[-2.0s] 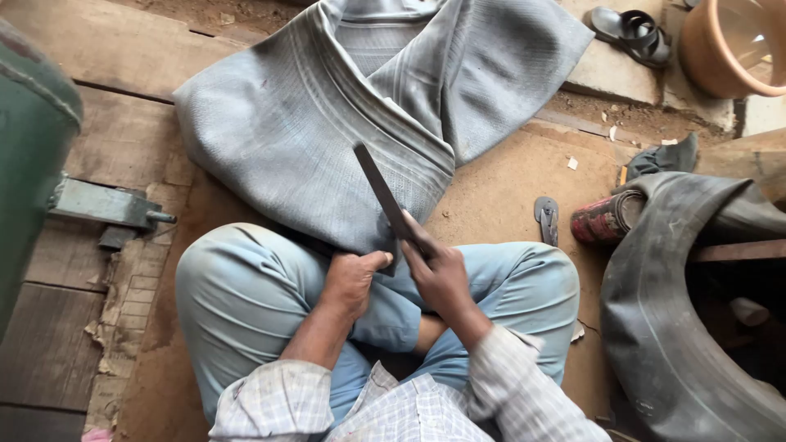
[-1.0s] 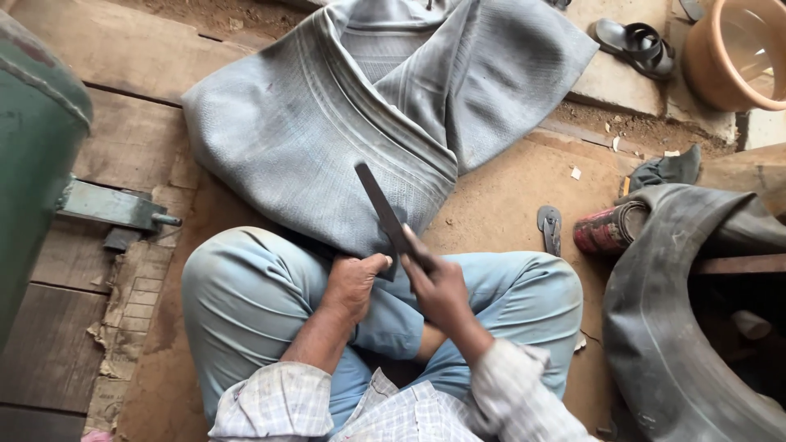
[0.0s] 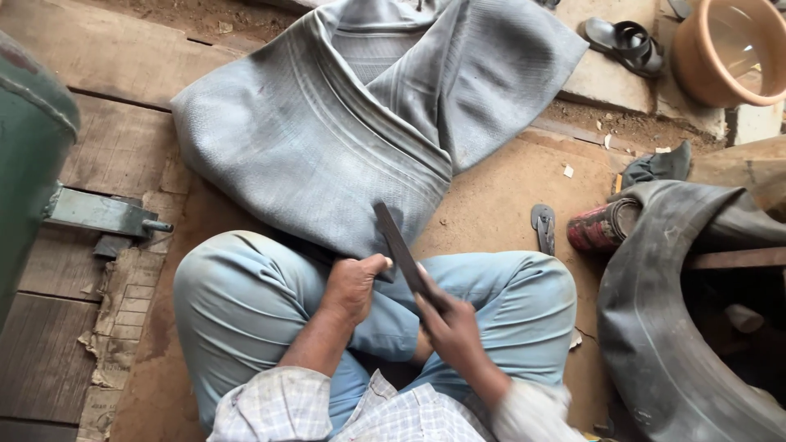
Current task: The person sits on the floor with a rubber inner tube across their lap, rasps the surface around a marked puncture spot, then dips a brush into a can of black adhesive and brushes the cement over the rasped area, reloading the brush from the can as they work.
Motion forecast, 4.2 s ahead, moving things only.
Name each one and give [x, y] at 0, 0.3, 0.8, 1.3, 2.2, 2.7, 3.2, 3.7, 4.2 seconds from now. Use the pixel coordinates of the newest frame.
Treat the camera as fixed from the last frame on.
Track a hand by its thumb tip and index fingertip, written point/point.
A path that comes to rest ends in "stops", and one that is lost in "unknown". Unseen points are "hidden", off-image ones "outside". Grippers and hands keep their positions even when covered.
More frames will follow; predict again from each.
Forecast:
flat metal rasp: [403, 258] [401, 215] [399, 199] [399, 202] [409, 252] [407, 263] [411, 259] [405, 226] [382, 219]
right hand: [418, 300]/[420, 268] [414, 255]/[419, 226] [407, 245]/[413, 216] [403, 246]/[411, 217] [417, 294]/[421, 265] [419, 302]/[420, 271] [421, 300]/[426, 269] [419, 259]/[423, 229] [396, 257]/[399, 227]

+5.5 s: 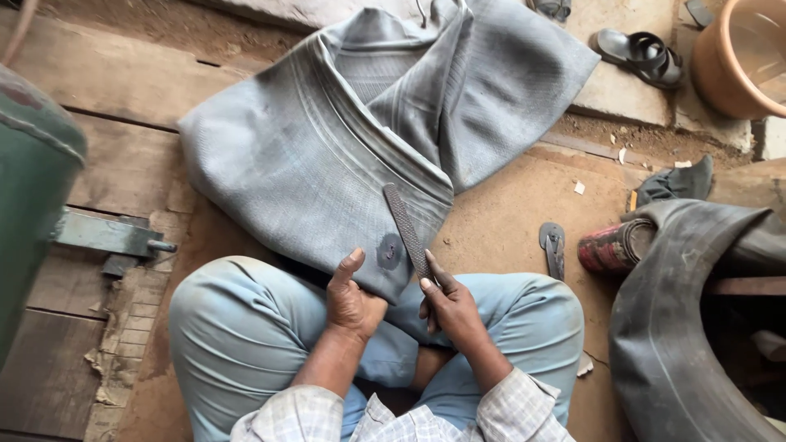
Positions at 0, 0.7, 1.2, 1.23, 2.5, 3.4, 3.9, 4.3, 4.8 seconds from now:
grey rubber inner tube: [366, 147] [373, 150] [369, 147] [369, 148] [369, 150] [381, 155] [381, 133] [376, 124] [376, 122]
flat metal rasp: [409, 241] [593, 290] [441, 256] [441, 261] [421, 260] [398, 204] [400, 175] stops
left hand: [358, 253]/[371, 234] [347, 239]/[376, 223] [384, 271]/[387, 268] [384, 272]/[385, 270] [379, 273]/[380, 272] [382, 276]/[387, 273] [354, 237]/[370, 233] [346, 232]/[363, 229] [352, 234]/[365, 236]
right hand: [423, 282]/[424, 254] [494, 309]/[483, 309] [458, 302]/[451, 291] [459, 308]/[453, 291] [445, 312]/[443, 280] [423, 239]/[424, 211] [503, 198]/[498, 193] [504, 180]/[498, 174] [504, 173]/[497, 170]

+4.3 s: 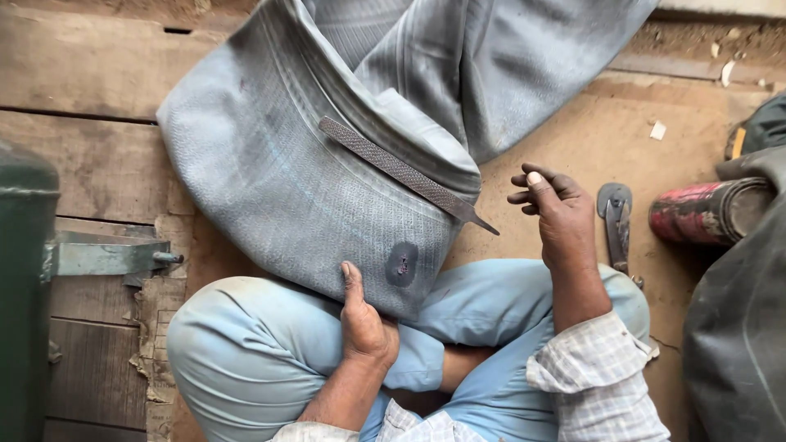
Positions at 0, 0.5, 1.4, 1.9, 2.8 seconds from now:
grey rubber inner tube: [368, 117] [368, 116] [370, 109] [407, 97] [407, 97]
metal scissors: [618, 233] [618, 233] [618, 233] [632, 251] [614, 240]
left hand: [343, 267]/[368, 249] [351, 269]/[371, 254] [385, 267]/[388, 252] unknown
right hand: [533, 177]/[525, 166] [533, 168]/[524, 161] [521, 174]/[516, 169] [684, 274]/[695, 261] [721, 196]/outside

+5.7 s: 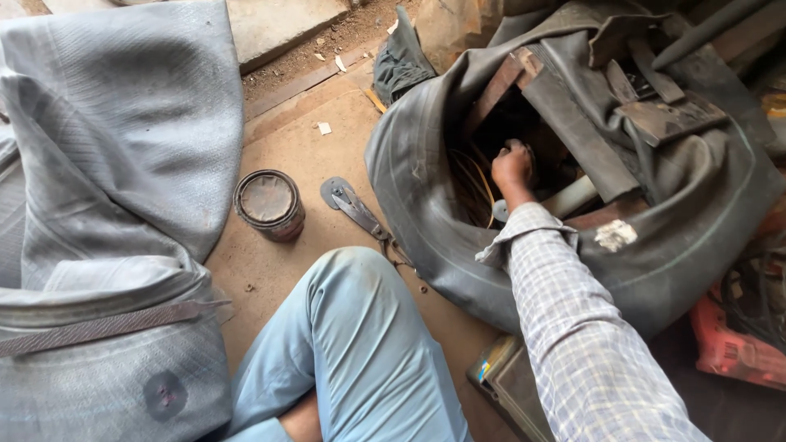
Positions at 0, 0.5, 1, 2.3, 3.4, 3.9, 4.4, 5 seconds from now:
metal scissors: [371, 226] [371, 226] [371, 226] [371, 226] [338, 222] [327, 225] [330, 232] [343, 230]
right hand: [503, 147]/[505, 141] [474, 148]/[483, 134] [493, 130]/[502, 132] [349, 208]/[350, 202] [327, 219]/[338, 225] [312, 222]/[335, 229] [312, 224]/[332, 234] [336, 217]/[346, 221]

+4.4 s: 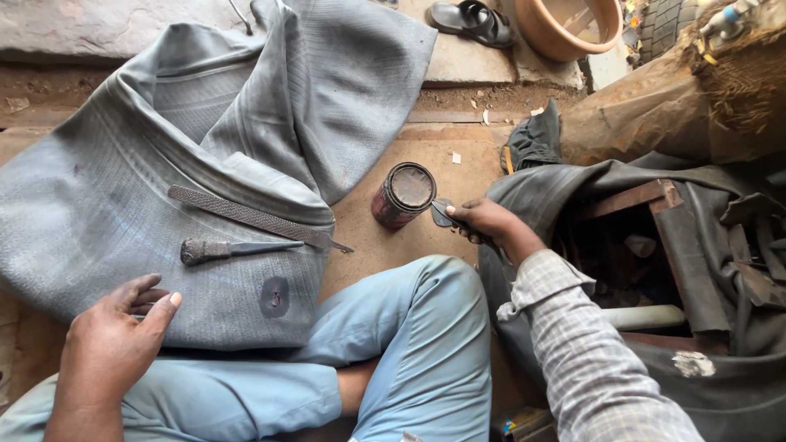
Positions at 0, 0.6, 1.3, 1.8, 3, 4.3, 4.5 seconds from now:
red adhesive can: [403, 195] [403, 195] [398, 202] [395, 208] [385, 215] [389, 208] [389, 208]
round metal can lid: [410, 185] [410, 185] [407, 191] [405, 189] [436, 185] stops
dark-handled brush: [237, 249] [237, 249] [237, 249] [237, 249] [237, 249] [423, 192] [418, 190]
metal scissors: [462, 221] [452, 227] [438, 237] stops
right hand: [448, 208]/[457, 224] [451, 215]/[452, 223] [415, 219]/[397, 166] [407, 209]/[409, 173] [385, 189]/[387, 185] [431, 186]/[437, 181] [408, 195]/[415, 185]

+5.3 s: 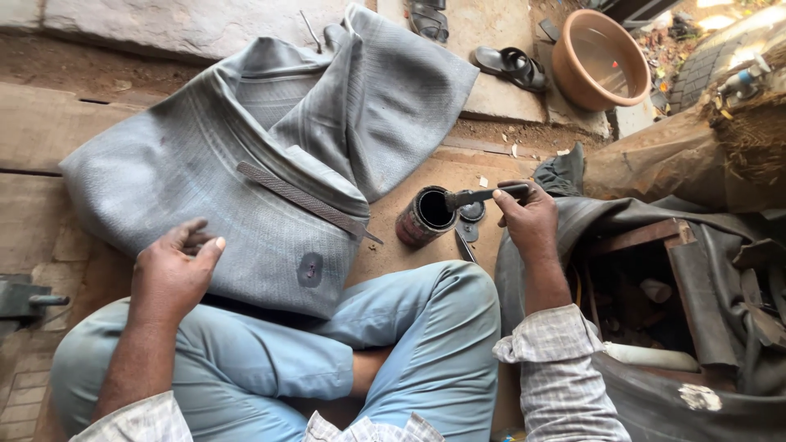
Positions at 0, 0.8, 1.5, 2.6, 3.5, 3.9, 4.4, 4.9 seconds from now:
grey rubber inner tube: [273, 162] [277, 162] [278, 159] [277, 172] [259, 175] [260, 176] [260, 174] [268, 169]
dark-handled brush: [484, 195] [475, 205] [465, 222] [413, 232] [356, 258] [352, 259] [351, 253] [362, 249]
left hand: [222, 244]/[205, 225] [301, 289]/[300, 288] [311, 296]/[309, 288] [317, 298]/[317, 298] [316, 297]/[317, 303] stops
right hand: [496, 192]/[499, 187] [487, 202]/[491, 198] [482, 217]/[485, 211] [437, 225]/[432, 219] [339, 266]/[339, 254] [335, 268]/[334, 257] [329, 262]/[329, 253] [343, 256]/[341, 247]

